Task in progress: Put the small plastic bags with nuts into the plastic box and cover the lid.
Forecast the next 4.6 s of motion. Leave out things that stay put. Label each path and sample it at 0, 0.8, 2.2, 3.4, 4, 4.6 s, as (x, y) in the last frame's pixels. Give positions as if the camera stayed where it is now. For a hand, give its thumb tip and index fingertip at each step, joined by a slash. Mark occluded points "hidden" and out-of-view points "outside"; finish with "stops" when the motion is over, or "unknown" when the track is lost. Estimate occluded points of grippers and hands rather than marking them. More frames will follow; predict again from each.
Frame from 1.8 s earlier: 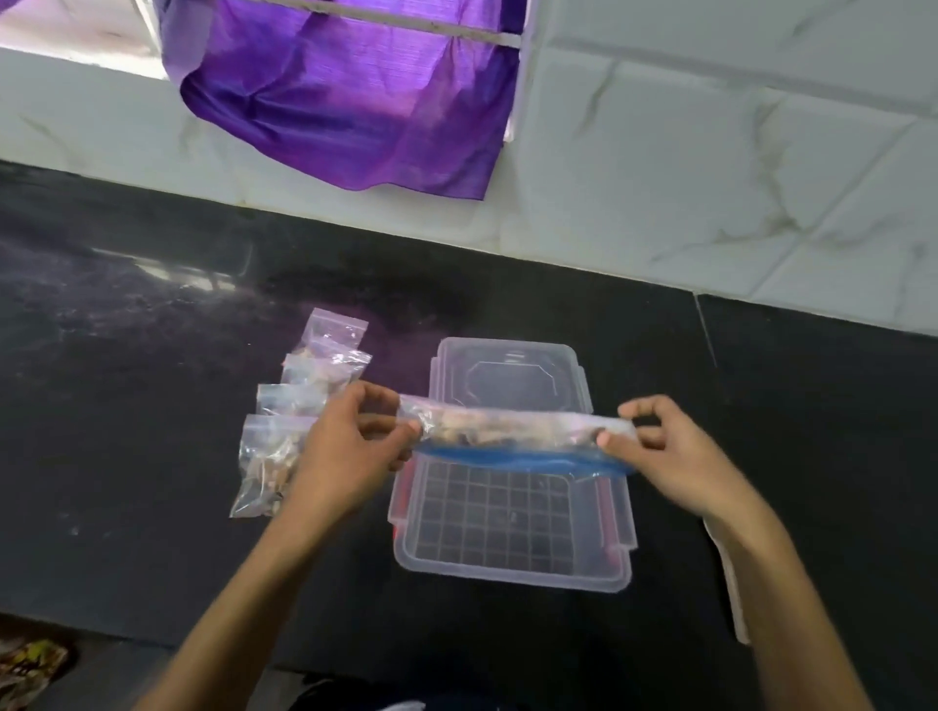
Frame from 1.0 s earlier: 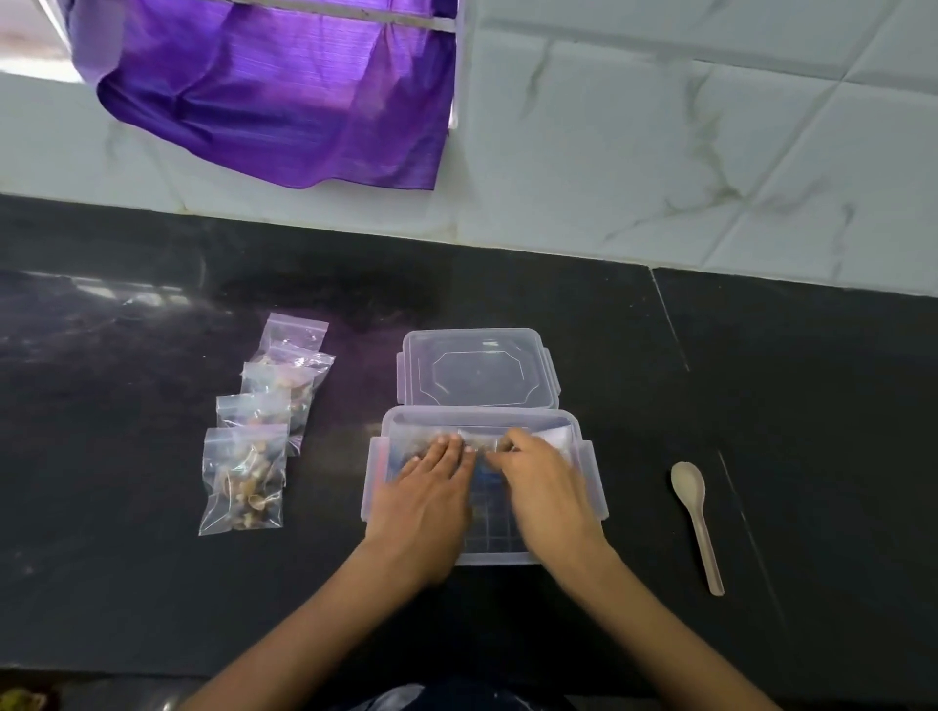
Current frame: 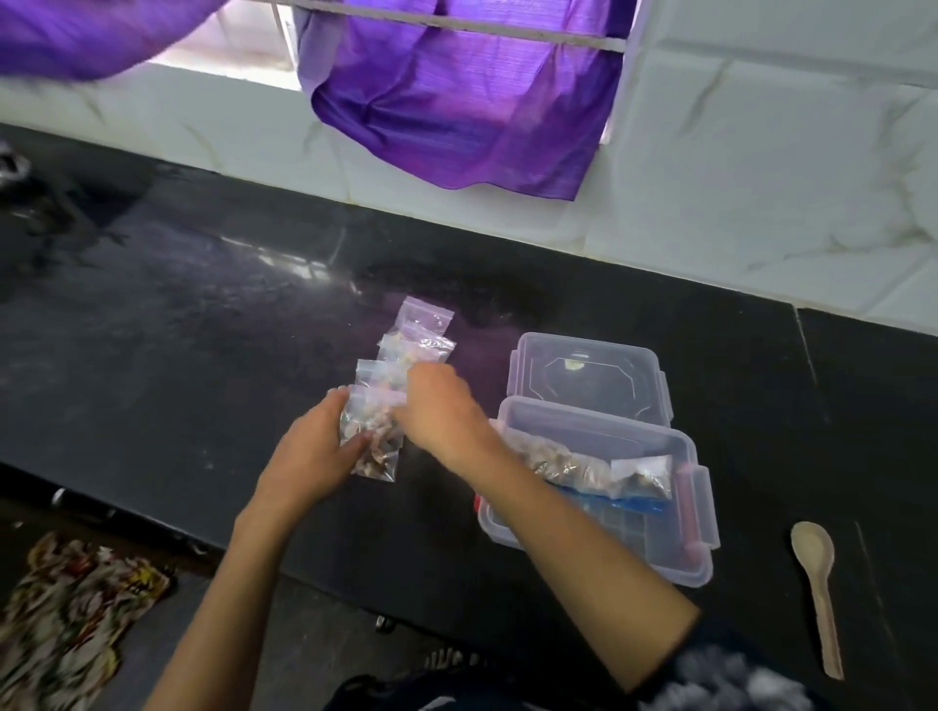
small zip bag of nuts: (374, 432) (330, 426) (561, 478) (531, 487) stops
small zip bag of nuts: (380, 375) (394, 397) (557, 505) hidden hidden hidden
pair of small zip bags of nuts: (412, 349) (412, 349) (412, 349) (403, 376) (401, 381) (456, 319)
left hand: (372, 432)/(352, 390) (331, 440)/(335, 439) (541, 471)/(536, 450) (396, 389)/(368, 350) (403, 370)/(392, 364) (460, 310)/(456, 309)
right hand: (404, 410)/(407, 396) (409, 422)/(417, 416) (571, 482)/(563, 483) (410, 371)/(446, 345) (400, 371)/(416, 378) (474, 294)/(474, 316)

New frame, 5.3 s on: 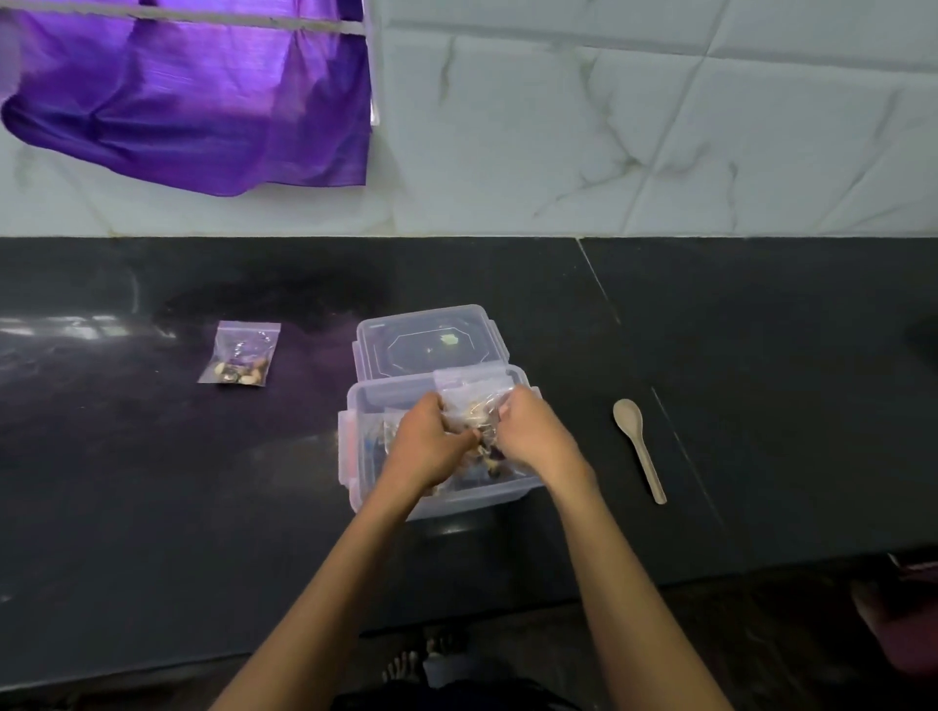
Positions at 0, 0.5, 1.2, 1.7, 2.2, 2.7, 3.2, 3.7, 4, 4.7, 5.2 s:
pair of small zip bags of nuts: (476, 421) (473, 443) (467, 462) (478, 476) stops
small zip bag of nuts: (242, 355) (242, 355) (242, 355) (242, 355) (238, 356) (254, 305) (452, 433) (455, 449) stops
left hand: (476, 433)/(462, 413) (461, 448)/(437, 417) (459, 453)/(469, 409) (281, 336)/(231, 300) (237, 363)/(229, 390) (229, 315)/(230, 323) (425, 408)/(408, 401) (424, 447)/(439, 423) (426, 451)/(437, 434) (370, 368)/(354, 387) (364, 356)/(354, 347)
right hand: (499, 415)/(491, 422) (505, 419)/(510, 396) (483, 443)/(474, 419) (326, 332)/(312, 299) (246, 345)/(256, 319) (277, 282)/(272, 287) (473, 431)/(480, 401) (478, 440)/(458, 419) (479, 446)/(463, 440) (478, 346)/(494, 338) (484, 345)/(492, 332)

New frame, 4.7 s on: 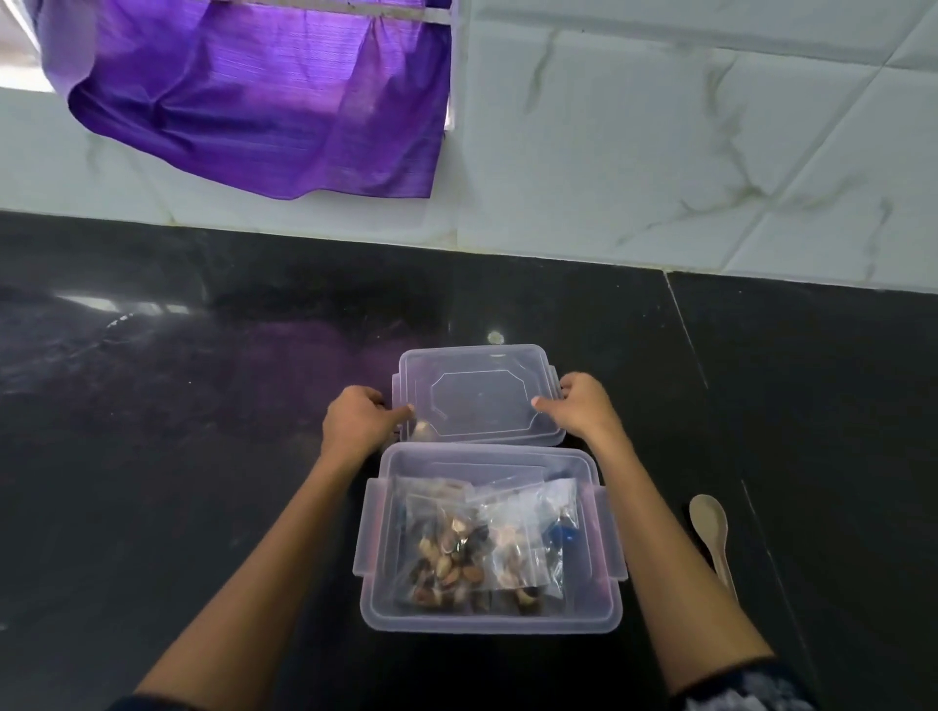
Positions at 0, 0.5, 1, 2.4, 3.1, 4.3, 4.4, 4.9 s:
clear plastic lid: (478, 394) (472, 386) (513, 352) (492, 534) (490, 530) stops
left hand: (408, 410)/(388, 430) (403, 397)/(394, 383) (396, 337)/(383, 315) (384, 537)/(368, 504) (387, 539)/(368, 529) (394, 530)/(351, 482) (388, 525)/(350, 484) (437, 507)/(392, 439)
right hand: (533, 399)/(553, 388) (541, 399)/(552, 383) (626, 365)/(637, 327) (593, 548)/(606, 492) (591, 551)/(599, 529) (486, 565)/(490, 505) stops

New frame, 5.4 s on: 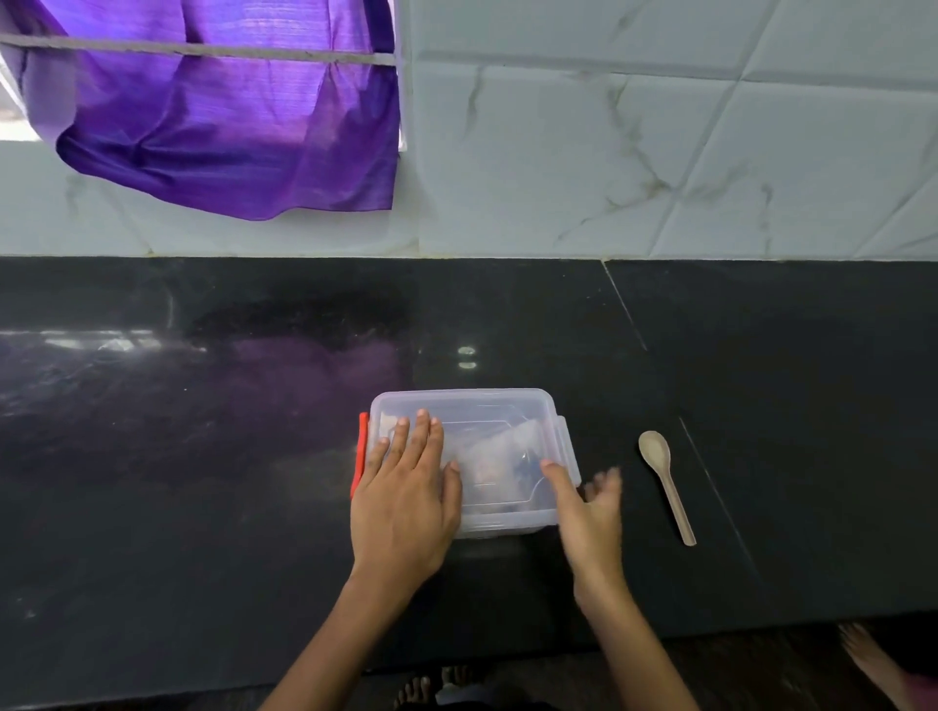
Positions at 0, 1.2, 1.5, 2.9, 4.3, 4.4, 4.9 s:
clear plastic lid: (466, 459) (469, 459) (471, 458) (393, 315) (399, 321) stops
clear plastic box with red latches: (466, 474) (466, 474) (472, 473) (394, 326) (399, 342) stops
beige spoon: (668, 485) (668, 485) (668, 485) (668, 485) (668, 485) (668, 485) (656, 463)
left hand: (447, 462)/(426, 434) (363, 434)/(337, 382) (370, 439)/(376, 421) (382, 378)/(387, 380) (548, 474)/(532, 424) (553, 481)/(536, 432) (530, 467)/(508, 417)
right hand: (543, 461)/(582, 454) (592, 430)/(605, 409) (566, 430)/(551, 432) (396, 244)/(414, 257) (672, 491)/(688, 463) (678, 505)/(702, 482) (667, 494)/(656, 495)

